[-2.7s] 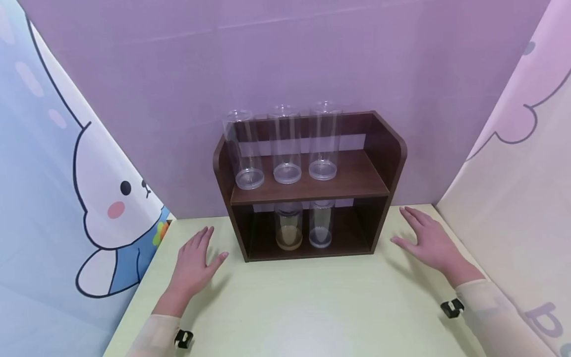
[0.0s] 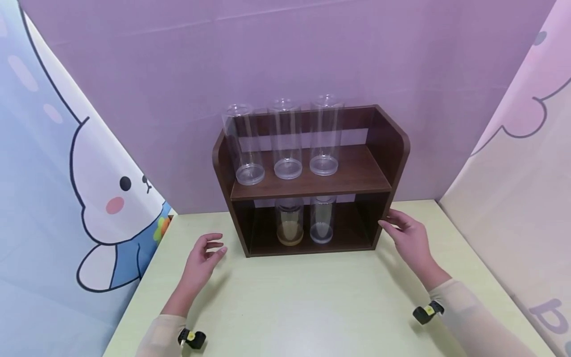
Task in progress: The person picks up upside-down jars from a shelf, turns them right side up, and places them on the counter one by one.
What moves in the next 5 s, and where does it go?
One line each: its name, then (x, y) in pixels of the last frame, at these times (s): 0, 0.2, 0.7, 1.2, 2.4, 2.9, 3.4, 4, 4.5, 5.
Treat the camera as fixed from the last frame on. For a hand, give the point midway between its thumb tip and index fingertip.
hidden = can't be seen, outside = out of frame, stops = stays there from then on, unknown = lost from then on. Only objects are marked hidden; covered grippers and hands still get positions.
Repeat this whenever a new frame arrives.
left hand: (222, 243) (221, 242) (228, 251) (251, 259) (278, 233) (282, 226) (286, 223) (286, 223) (288, 225) (287, 229)

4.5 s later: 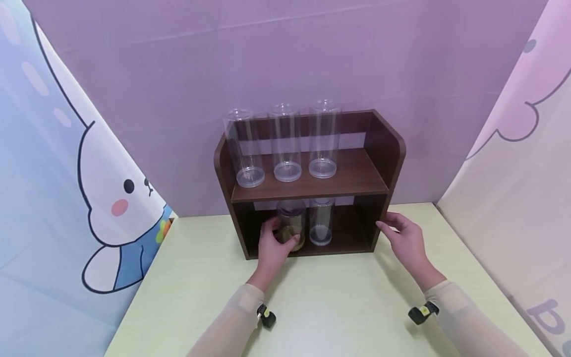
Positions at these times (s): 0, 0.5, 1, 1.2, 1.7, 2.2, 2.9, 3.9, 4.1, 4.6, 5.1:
clear jar with tan lid: (292, 225) (291, 229) (294, 235) (295, 239) (295, 247) (295, 251) (301, 254) (312, 261) (314, 262) (314, 263) (311, 256)
left hand: (287, 227) (287, 230) (288, 240) (288, 244) (288, 252) (288, 256) (293, 260) (305, 265) (306, 266) (306, 266) (301, 264)
right hand: (378, 220) (378, 221) (378, 220) (378, 220) (378, 221) (379, 222) (353, 235) (319, 245) (316, 247) (314, 250) (320, 242)

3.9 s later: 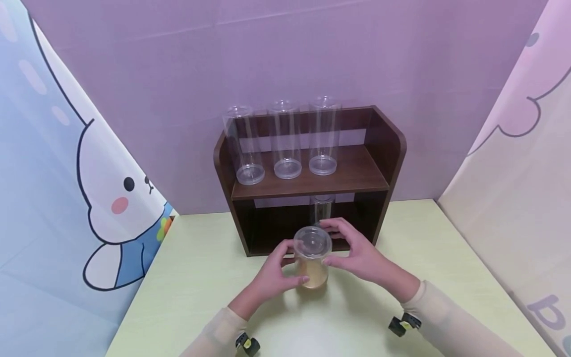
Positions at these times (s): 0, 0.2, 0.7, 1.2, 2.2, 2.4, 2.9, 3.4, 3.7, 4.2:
clear jar with tan lid: (312, 258) (314, 259) (314, 260) (312, 253) (312, 241) (310, 241) (305, 243) (302, 245) (302, 247) (300, 249)
left hand: (305, 262) (306, 263) (306, 264) (301, 261) (295, 254) (290, 251) (281, 245) (275, 244) (275, 243) (277, 239)
right hand: (319, 243) (316, 244) (314, 247) (321, 239) (331, 228) (333, 230) (331, 242) (326, 250) (324, 252) (321, 257)

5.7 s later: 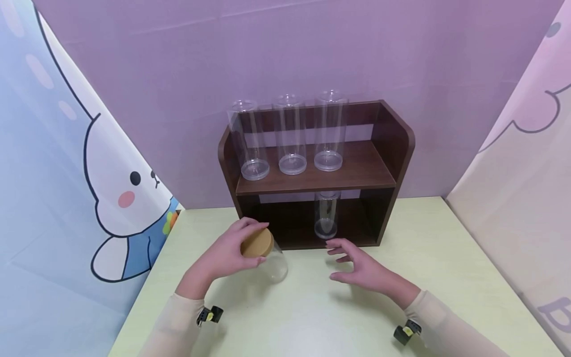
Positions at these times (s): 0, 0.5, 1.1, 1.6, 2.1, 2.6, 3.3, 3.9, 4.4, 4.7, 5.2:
left hand: (265, 243) (259, 241) (261, 243) (264, 245) (264, 245) (255, 236) (234, 209) (236, 203) stops
right hand: (327, 262) (327, 266) (329, 268) (328, 270) (330, 271) (331, 272) (332, 273) (332, 272) (332, 268) (334, 249) (336, 224)

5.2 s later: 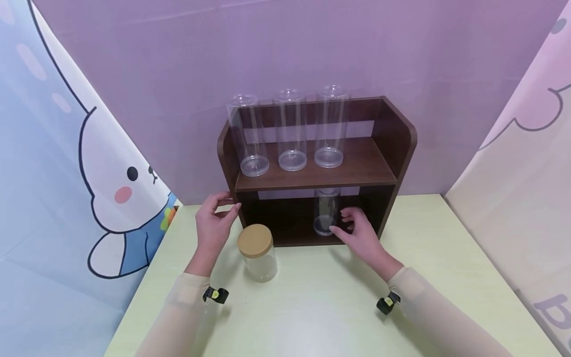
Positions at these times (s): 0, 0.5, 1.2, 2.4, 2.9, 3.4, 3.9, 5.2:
slim clear jar with clear lid: (327, 211) (327, 211) (326, 211) (329, 215) (329, 223) (327, 229) (328, 236) (328, 243)
right hand: (335, 221) (333, 213) (327, 213) (327, 220) (328, 228) (327, 235) (328, 243) (328, 251)

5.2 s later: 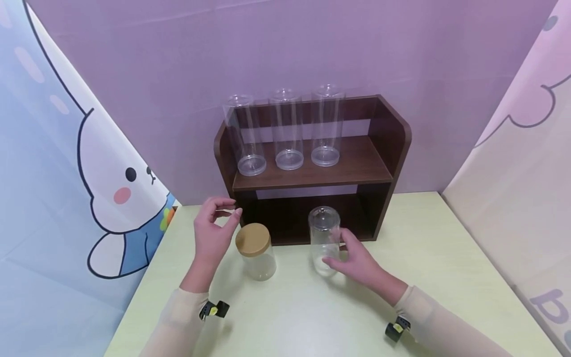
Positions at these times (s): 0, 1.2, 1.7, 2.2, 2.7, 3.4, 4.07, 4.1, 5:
slim clear jar with clear lid: (325, 241) (317, 250) (314, 252) (313, 253) (312, 252) (312, 249) (316, 244) (316, 244) (317, 235)
left hand: (235, 206) (302, 232) (310, 236) (313, 239) (311, 239) (300, 241) (291, 245) (291, 245) (284, 240)
right hand: (325, 249) (320, 259) (317, 262) (312, 262) (313, 259) (319, 253) (327, 245) (327, 244) (341, 230)

